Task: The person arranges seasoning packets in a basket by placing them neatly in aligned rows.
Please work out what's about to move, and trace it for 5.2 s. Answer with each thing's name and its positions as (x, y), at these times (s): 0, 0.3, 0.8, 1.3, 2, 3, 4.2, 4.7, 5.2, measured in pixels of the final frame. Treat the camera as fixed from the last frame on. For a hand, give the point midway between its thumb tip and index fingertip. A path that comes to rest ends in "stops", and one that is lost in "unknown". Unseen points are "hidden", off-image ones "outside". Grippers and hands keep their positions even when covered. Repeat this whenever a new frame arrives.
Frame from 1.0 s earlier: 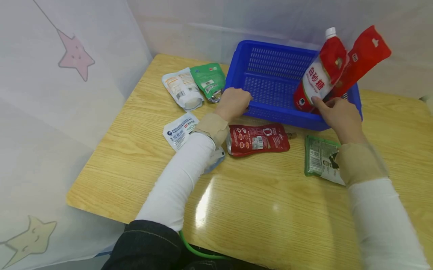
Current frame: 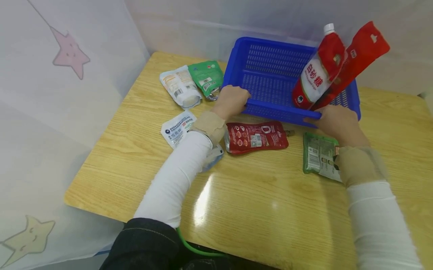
white and blue salt pouch: (187, 136) (187, 136) (187, 136) (195, 145) (200, 138) (207, 137) (205, 128) (201, 125) (203, 125)
left hand: (251, 103) (252, 103) (250, 100) (203, 124) (196, 140) (202, 129) (201, 120) (203, 120) (202, 116)

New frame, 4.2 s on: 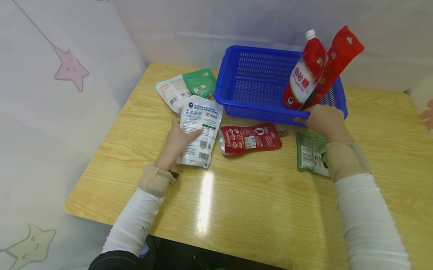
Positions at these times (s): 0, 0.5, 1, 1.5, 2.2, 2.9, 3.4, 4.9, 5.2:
white and blue salt pouch: (200, 131) (196, 128) (197, 127) (195, 130) (217, 118) (246, 87) (245, 63) (269, 70) (269, 73)
left hand: (197, 125) (198, 124) (197, 121) (197, 129) (219, 117) (246, 86) (253, 63) (271, 73) (270, 73)

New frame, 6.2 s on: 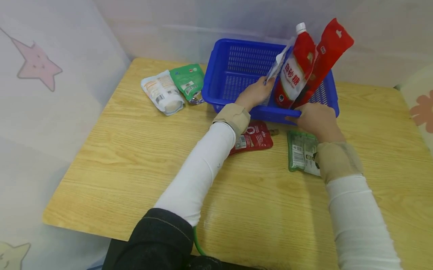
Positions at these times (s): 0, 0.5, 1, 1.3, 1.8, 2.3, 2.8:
white and blue salt pouch: (276, 70) (277, 70) (282, 73) stops
left hand: (277, 75) (273, 86) (277, 90) (280, 90) stops

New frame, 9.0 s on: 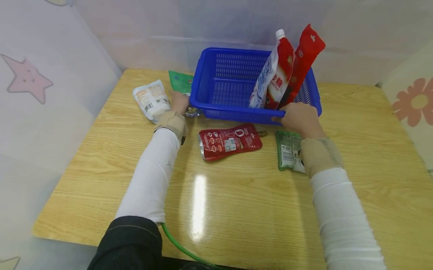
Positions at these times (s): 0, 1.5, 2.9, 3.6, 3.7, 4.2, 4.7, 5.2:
bright green seasoning pouch: (183, 92) (176, 85) (155, 72) (150, 56) (151, 53) (175, 46) (200, 51) (219, 58)
left hand: (184, 91) (185, 92) (165, 78) (163, 62) (166, 60) (190, 56) (211, 61) (226, 69)

